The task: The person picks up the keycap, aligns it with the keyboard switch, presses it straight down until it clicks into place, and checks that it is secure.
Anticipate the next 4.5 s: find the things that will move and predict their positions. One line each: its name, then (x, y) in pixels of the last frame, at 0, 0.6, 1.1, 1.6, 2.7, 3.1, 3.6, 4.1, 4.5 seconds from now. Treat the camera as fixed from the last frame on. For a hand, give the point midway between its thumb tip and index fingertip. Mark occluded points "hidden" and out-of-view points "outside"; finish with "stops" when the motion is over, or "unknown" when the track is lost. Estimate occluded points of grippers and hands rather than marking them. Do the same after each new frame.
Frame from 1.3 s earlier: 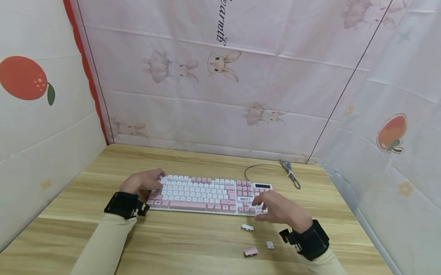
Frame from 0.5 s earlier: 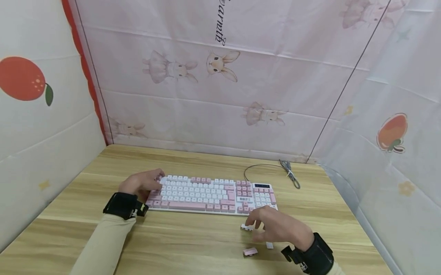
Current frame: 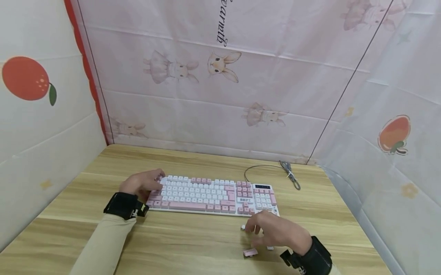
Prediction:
long pink keycap: (250, 252) (247, 254) (248, 251) (248, 250) (248, 237) (249, 232) (247, 228) stops
right hand: (245, 240) (241, 252) (242, 252) (242, 251) (241, 239) (242, 234) stops

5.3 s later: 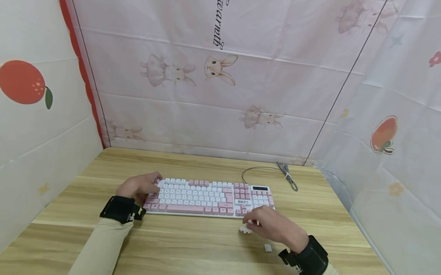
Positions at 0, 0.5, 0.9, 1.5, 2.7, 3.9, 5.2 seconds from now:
long pink keycap: (250, 224) (251, 223) (252, 222) (255, 222) (260, 217) (263, 212) (270, 212)
right hand: (241, 226) (243, 223) (245, 224) (247, 223) (253, 217) (257, 213) (264, 212)

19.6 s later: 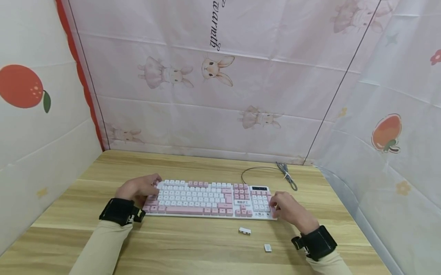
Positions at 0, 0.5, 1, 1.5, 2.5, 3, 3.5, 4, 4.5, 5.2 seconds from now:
right hand: (267, 211) (269, 213) (268, 213) (269, 214) (274, 214) (271, 214) (269, 212) (266, 222) (263, 231) (260, 241)

